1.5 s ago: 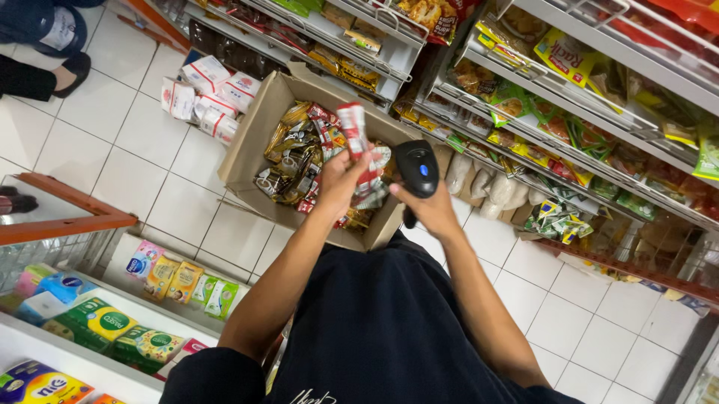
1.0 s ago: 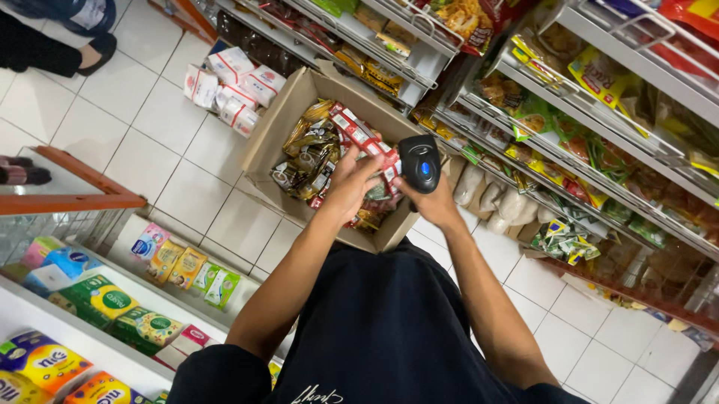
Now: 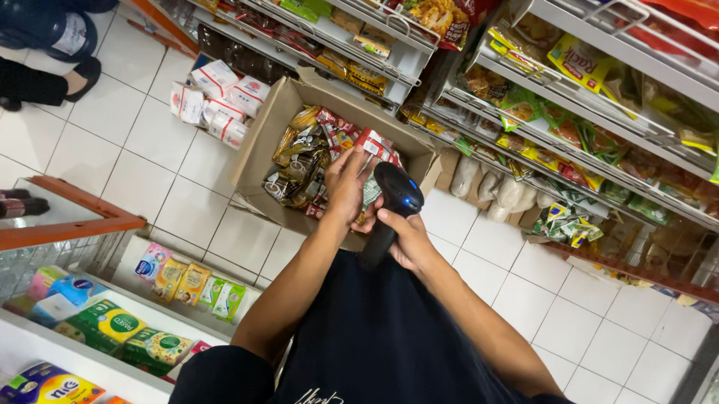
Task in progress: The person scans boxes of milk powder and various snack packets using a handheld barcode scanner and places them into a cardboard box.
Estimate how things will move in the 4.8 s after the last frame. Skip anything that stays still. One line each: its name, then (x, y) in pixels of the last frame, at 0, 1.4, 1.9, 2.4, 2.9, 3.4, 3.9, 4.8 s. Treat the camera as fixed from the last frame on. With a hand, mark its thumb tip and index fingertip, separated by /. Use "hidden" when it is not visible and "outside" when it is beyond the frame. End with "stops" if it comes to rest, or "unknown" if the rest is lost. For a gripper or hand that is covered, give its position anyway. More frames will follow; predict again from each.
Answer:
black handheld barcode scanner: (395, 195) (414, 180) (406, 181) (414, 170) (411, 169) (398, 172) (384, 203) (384, 178)
red and white sachet strip: (373, 151) (360, 172) (355, 169) (374, 183) (369, 199) (359, 196) (342, 194) (348, 182)
left hand: (357, 151)/(363, 145) (358, 172)/(356, 159) (338, 146)/(338, 137) (362, 199)/(368, 168) (363, 182)/(361, 170) (364, 181)/(370, 172) (324, 162)/(356, 170) (326, 151)/(346, 148)
right hand: (379, 212)/(376, 204) (386, 196)/(390, 185) (374, 205)/(382, 185) (385, 191)/(393, 177) (379, 189)/(389, 173) (369, 193)/(377, 182) (379, 236)/(392, 219) (353, 199)/(361, 170)

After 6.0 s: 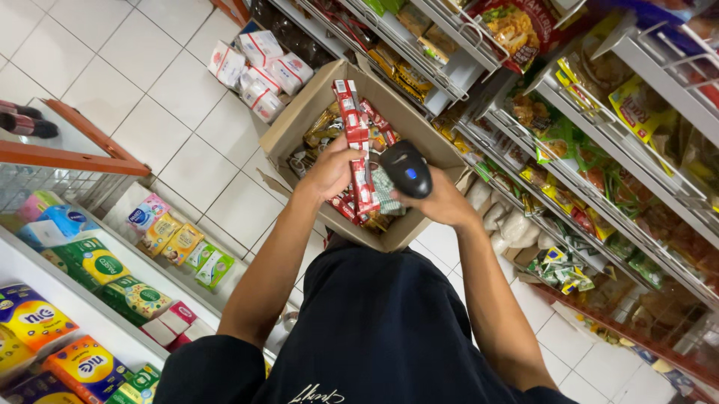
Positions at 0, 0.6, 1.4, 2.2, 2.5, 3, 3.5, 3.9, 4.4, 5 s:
black handheld barcode scanner: (407, 169) (469, 116) (531, 112) (561, 20) outside outside hidden hidden hidden hidden
red and white sachet strip: (356, 146) (418, 132) (497, 121) (491, 15) outside outside hidden hidden hidden hidden
left hand: (361, 156)/(367, 122) (397, 175)/(395, 122) (491, 112)/(519, 67) outside outside outside unknown
right hand: (391, 199)/(399, 184) (427, 128)/(446, 106) (467, 129)/(497, 91) (478, 33)/outside outside outside unknown

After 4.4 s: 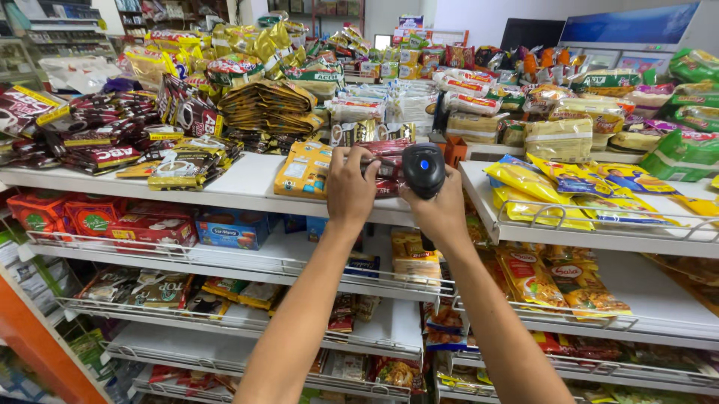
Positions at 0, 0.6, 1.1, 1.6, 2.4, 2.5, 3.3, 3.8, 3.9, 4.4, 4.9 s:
black handheld barcode scanner: (422, 171) (405, 172) (394, 185) (408, 230) outside outside outside outside outside outside outside
left hand: (378, 161)/(368, 156) (381, 165)/(371, 147) (376, 183)/(371, 164) (381, 242)/(374, 218) outside outside outside outside outside outside outside
right hand: (402, 189)/(412, 173) (389, 195)/(400, 162) (383, 212)/(395, 171) (387, 250)/(406, 219) outside outside outside outside outside outside outside

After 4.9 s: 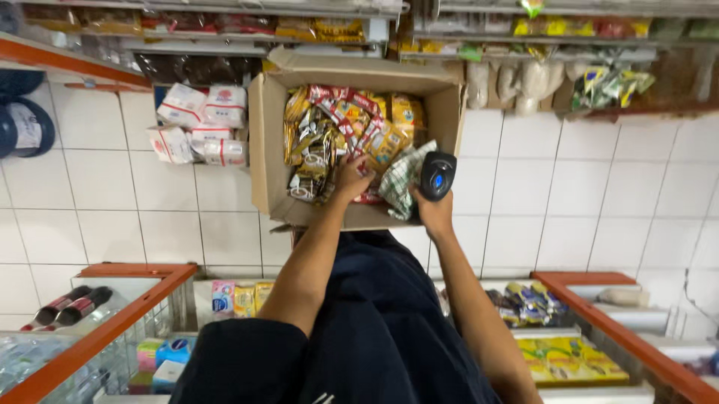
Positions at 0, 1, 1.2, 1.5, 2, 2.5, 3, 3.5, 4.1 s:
black handheld barcode scanner: (437, 176) (437, 168) (441, 170) (449, 166) (432, 150) (393, 181) (408, 148) (337, 177) (327, 170)
red and white sachet strip: (359, 135) (361, 132) (365, 133) (366, 135) (360, 140) (355, 152) (334, 156) (261, 148) (229, 148)
green and white checked cloth: (404, 177) (410, 165) (416, 163) (419, 163) (413, 133) (404, 139) stops
left hand: (375, 172)/(368, 154) (364, 160)/(356, 137) (363, 157)/(362, 146) (367, 164)/(363, 163) (349, 149)/(354, 129) (345, 112)/(352, 109) (348, 170)/(357, 168) (313, 96)/(330, 114) (291, 137)/(299, 137)
right hand: (410, 186)/(417, 177) (415, 178)/(425, 173) (422, 174)/(434, 171) (429, 172)/(440, 167) (411, 161)/(425, 150) (360, 193)/(370, 182) (383, 152)/(389, 149) (299, 168)/(320, 164) (298, 163)/(314, 161)

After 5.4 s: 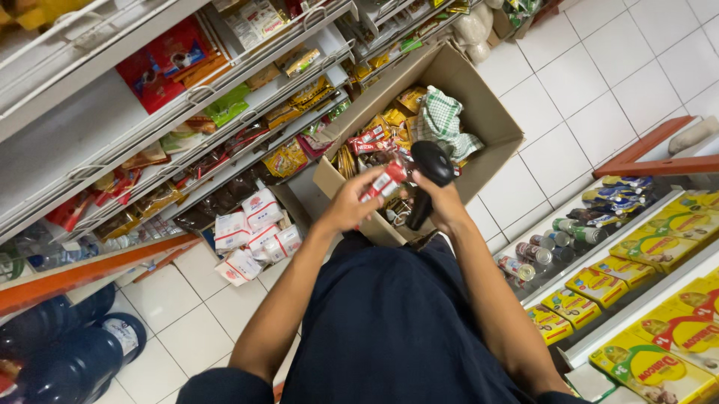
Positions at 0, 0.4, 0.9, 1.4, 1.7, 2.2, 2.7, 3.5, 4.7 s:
black handheld barcode scanner: (431, 168) (435, 154) (412, 190) (404, 208) (429, 180) (449, 147) (431, 143) (428, 162) (403, 177)
red and white sachet strip: (385, 181) (399, 178) (371, 176) (376, 177) (378, 182) (409, 162) (389, 139) (378, 176) (370, 156)
left hand: (381, 202)/(386, 169) (383, 204)/(387, 179) (374, 188)/(374, 160) (373, 192)/(375, 164) (378, 199)/(378, 174) (398, 192)/(394, 187) (383, 157)/(369, 156) (376, 156)/(386, 157) (375, 170)/(376, 180)
right hand: (414, 174)/(413, 163) (402, 170)/(413, 157) (395, 215)/(396, 191) (407, 231)/(403, 213) (404, 200)/(409, 181) (415, 163)/(425, 144) (415, 137)/(413, 136) (391, 162)/(410, 151) (376, 179)/(386, 172)

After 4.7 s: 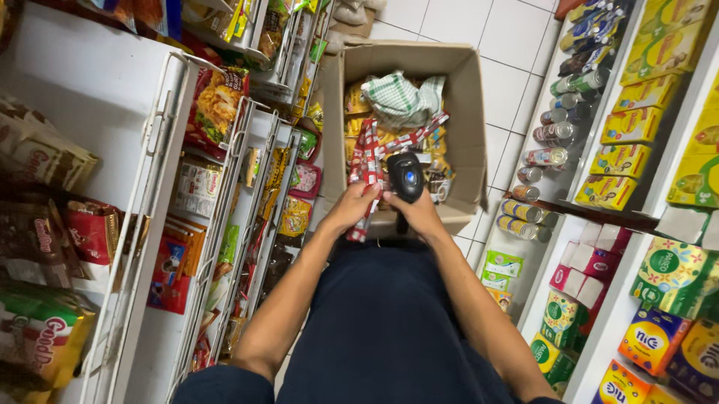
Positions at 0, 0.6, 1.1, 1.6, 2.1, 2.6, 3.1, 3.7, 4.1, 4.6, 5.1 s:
black handheld barcode scanner: (406, 178) (428, 141) (437, 123) (435, 163) (452, 107) (448, 111) (464, 105) (453, 116) (439, 153) (446, 153) (468, 111)
red and white sachet strip: (366, 177) (384, 190) (387, 155) (396, 157) (411, 146) (415, 145) (409, 146) (407, 145) (398, 139) (400, 142) (416, 150)
left hand: (377, 186)/(383, 192) (402, 185)/(413, 190) (383, 120)/(407, 123) (384, 110)/(426, 129) (416, 146)/(431, 152) (426, 158)/(408, 136) (411, 155)/(408, 136) (409, 147)/(412, 140) (407, 152)/(401, 135) (410, 152)/(397, 130) (425, 163)/(422, 146)
right hand: (385, 195)/(389, 183) (399, 159)/(403, 144) (422, 151)/(428, 138) (443, 195)/(443, 179) (432, 127)/(432, 117) (420, 139)/(428, 125) (432, 130)/(437, 116) (425, 143)/(428, 126) (437, 183)/(436, 164) (441, 180)/(443, 163) (441, 133)/(441, 117)

